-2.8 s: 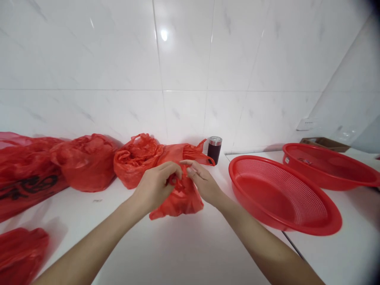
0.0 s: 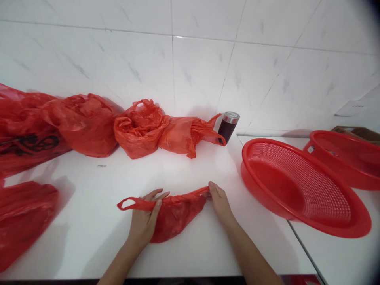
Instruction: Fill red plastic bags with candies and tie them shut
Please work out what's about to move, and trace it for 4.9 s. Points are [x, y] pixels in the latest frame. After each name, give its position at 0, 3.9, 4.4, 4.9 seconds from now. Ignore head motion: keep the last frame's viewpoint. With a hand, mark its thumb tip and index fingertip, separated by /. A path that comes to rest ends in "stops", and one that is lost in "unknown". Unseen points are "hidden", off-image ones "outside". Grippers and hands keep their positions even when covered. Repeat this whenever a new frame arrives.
red plastic bag: [175, 214] hidden hidden [47, 212]
red plastic colander basket: [347, 158] hidden [279, 184] [282, 170]
left hand: [161, 198]/[168, 192] [275, 182]/[266, 176] [185, 184]/[190, 182] [178, 196]/[184, 196]

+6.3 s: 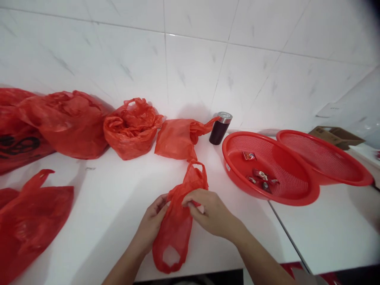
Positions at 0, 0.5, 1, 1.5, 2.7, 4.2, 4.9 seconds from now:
red plastic bag: [178, 218] [176, 189] [187, 191] [190, 205] [199, 221] [201, 226] [202, 225]
handful of wrapped candies: [263, 180] [263, 180] [263, 180] [263, 180] [248, 187] [195, 215] [195, 215]
red wrapped candy: [249, 156] [249, 156] [249, 156] [249, 156] [249, 156] [249, 156] [254, 164]
left hand: [173, 201]/[176, 193] [130, 192]/[121, 183] [173, 203]/[171, 208] [171, 206]/[170, 212] [166, 219]/[170, 200] [164, 215]/[158, 194] [160, 217]/[153, 195]
right hand: [192, 203]/[183, 205] [195, 186]/[195, 164] [205, 192]/[203, 178] [199, 195]/[193, 192] [253, 202]/[242, 184] [257, 194]/[255, 195] [254, 161]/[253, 159]

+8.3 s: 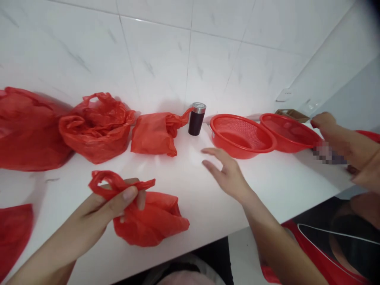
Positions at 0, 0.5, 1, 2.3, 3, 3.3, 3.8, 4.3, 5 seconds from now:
red plastic bag: [148, 218] [128, 215] [152, 210] [158, 198] [157, 191] [153, 191] [165, 193] [117, 196] outside
left hand: [132, 190]/[140, 204] [133, 174]/[151, 177] [133, 192]/[148, 184] [136, 184]/[140, 188] [140, 176]/[141, 177] [123, 175]/[125, 184] [159, 179]/[160, 171] [120, 181]/[121, 183] [65, 214]/[60, 207]
right hand: [206, 162]/[203, 148] [166, 206]/[168, 204] [154, 181]/[145, 175] [178, 190]/[184, 194] [176, 184]/[181, 188] [177, 177]/[188, 183] [186, 168]/[190, 180] [185, 173]/[190, 176] [181, 178]/[188, 184]

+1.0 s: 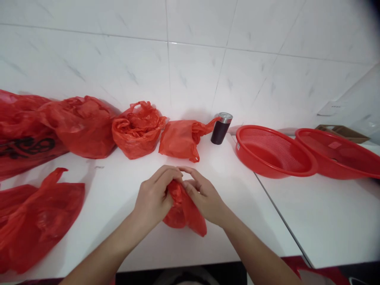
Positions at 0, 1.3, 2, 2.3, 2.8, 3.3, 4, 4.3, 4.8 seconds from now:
red plastic bag: [183, 207] [181, 199] [179, 192] [176, 192] [188, 196] [149, 189] [49, 219] stops
left hand: [166, 188]/[179, 183] [162, 182]/[164, 187] [165, 175]/[165, 176] [152, 172]/[151, 181] [183, 181]/[184, 174] [152, 176]/[151, 179] [111, 195]/[107, 189] [115, 208]/[112, 211] [171, 192]/[171, 190]
right hand: [185, 182]/[177, 175] [199, 196]/[205, 201] [197, 190]/[202, 194] [199, 182]/[209, 190] [209, 175]/[212, 188] [208, 180]/[212, 184] [204, 184]/[209, 192] [202, 183]/[207, 190] [200, 165]/[203, 158]

